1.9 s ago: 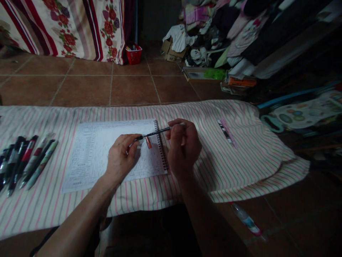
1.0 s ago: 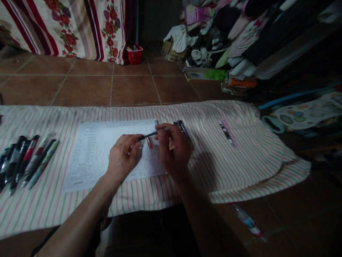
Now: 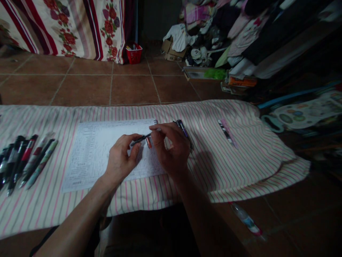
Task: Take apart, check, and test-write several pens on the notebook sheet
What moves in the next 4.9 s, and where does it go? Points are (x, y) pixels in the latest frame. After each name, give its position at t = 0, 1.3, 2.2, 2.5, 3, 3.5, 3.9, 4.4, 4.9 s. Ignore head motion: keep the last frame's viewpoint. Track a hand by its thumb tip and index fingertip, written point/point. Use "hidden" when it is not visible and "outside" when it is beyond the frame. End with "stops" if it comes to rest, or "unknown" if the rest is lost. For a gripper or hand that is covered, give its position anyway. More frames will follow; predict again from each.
right hand: (156, 132)/(149, 130) (149, 134)/(145, 131) (147, 134)/(143, 130) (147, 134)/(142, 132) (146, 134)/(144, 134) (145, 134)/(146, 139) (146, 134)/(145, 134) (146, 135)/(143, 134) (148, 134)/(141, 133)

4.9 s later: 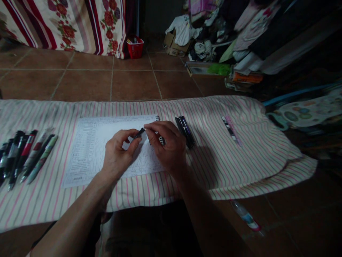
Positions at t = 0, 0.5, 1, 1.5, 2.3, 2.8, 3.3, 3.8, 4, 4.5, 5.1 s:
black pen barrel: (136, 136) (140, 139) (140, 141) (142, 145) (139, 143) (139, 145) (138, 142) (137, 140) (135, 139) stops
copper-red pen top: hidden hidden hidden hidden hidden hidden hidden (149, 139) (149, 139) (149, 137) (150, 129)
left hand: (139, 138)/(139, 134) (144, 139)/(143, 133) (147, 141)/(144, 134) (149, 143)/(147, 136) (145, 144)/(140, 144) (146, 143)/(140, 143) (145, 143)/(142, 141) (144, 141)/(141, 139) (142, 139)/(139, 137) stops
right hand: (149, 130)/(142, 128) (151, 134)/(139, 126) (149, 135)/(140, 127) (150, 135)/(141, 127) (147, 134)/(142, 133) (147, 133)/(142, 133) (149, 132)/(141, 127) (153, 131)/(147, 120) (155, 129)/(154, 125) (149, 141)/(150, 136) (149, 131)/(149, 131)

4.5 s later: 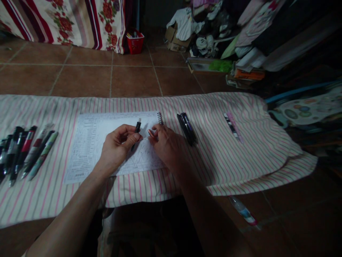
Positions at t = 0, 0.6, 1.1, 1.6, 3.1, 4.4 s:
black pen barrel: (136, 134) (136, 134) (139, 135) (141, 136) (143, 138) (146, 141)
copper-red pen top: (152, 133) (153, 126) (159, 124) (157, 123) (162, 123) (162, 124)
left hand: (141, 135)/(139, 133) (142, 135)/(140, 133) (144, 136)/(140, 135) (146, 138)/(143, 137) (147, 137)/(138, 111) (150, 138)/(147, 118)
right hand: (151, 138)/(152, 133) (152, 128)/(151, 128) (160, 120)/(160, 123) (161, 121)/(160, 120) (170, 113)/(163, 114) (168, 115)/(162, 118)

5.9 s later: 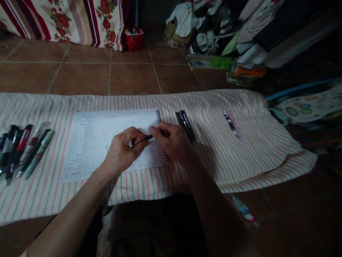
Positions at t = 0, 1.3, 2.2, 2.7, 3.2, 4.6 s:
black pen barrel: (143, 141) (142, 141) (143, 145) (146, 147) (143, 144) (142, 141)
left hand: (147, 142)/(145, 143) (147, 142)/(144, 143) (152, 146)/(146, 142) (152, 149)/(148, 147) (153, 144)/(145, 140) (149, 142)/(143, 142)
right hand: (149, 129)/(159, 141) (149, 128)/(155, 138) (154, 133)/(153, 133) (154, 136)/(156, 138) (152, 129)/(154, 126) (152, 130)/(149, 133)

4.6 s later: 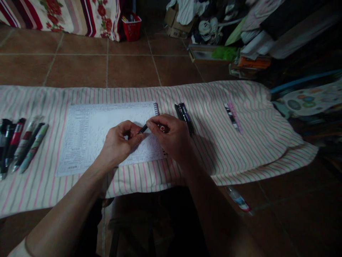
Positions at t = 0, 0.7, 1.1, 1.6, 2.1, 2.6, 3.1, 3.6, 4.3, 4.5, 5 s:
black pen barrel: (139, 134) (138, 144) (138, 144) (136, 146) (134, 148) (135, 145) (137, 144) (136, 142) (138, 139) stops
copper-red pen top: (162, 128) (157, 130) (157, 130) (157, 133) (158, 134) (157, 131) (161, 130) (159, 130) (163, 129) (164, 127) (165, 123)
left hand: (146, 135)/(140, 135) (152, 134)/(142, 133) (151, 134)/(144, 134) (148, 133)/(145, 140) (146, 135)/(144, 139) (145, 132)/(144, 138) (147, 134)/(145, 137) (147, 131)/(144, 136) (148, 131)/(145, 133) (146, 131)/(145, 133) (147, 133)/(146, 136)
right hand: (149, 122)/(146, 125) (143, 124)/(141, 127) (144, 125)/(141, 127) (144, 126)/(142, 129) (141, 128)/(140, 130) (142, 126)/(139, 128) (143, 124)/(140, 126) (143, 123)/(138, 124) (145, 122)/(141, 118) (145, 121)/(142, 117) (163, 108)/(157, 114)

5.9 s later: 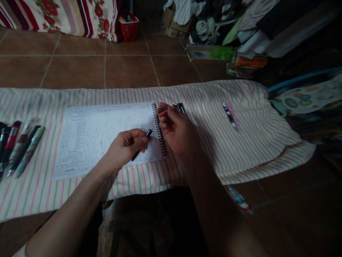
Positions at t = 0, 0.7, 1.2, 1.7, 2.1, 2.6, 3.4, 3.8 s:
copper-red pen top: (163, 114) (156, 117) (155, 118) (154, 119) (151, 120) stops
right hand: (167, 103)/(161, 108) (155, 112)/(153, 115) (154, 112)/(153, 115) (152, 113)/(151, 117) (149, 114)/(147, 118) (149, 116)/(147, 118) (149, 117)/(148, 114) (148, 119)/(148, 116)

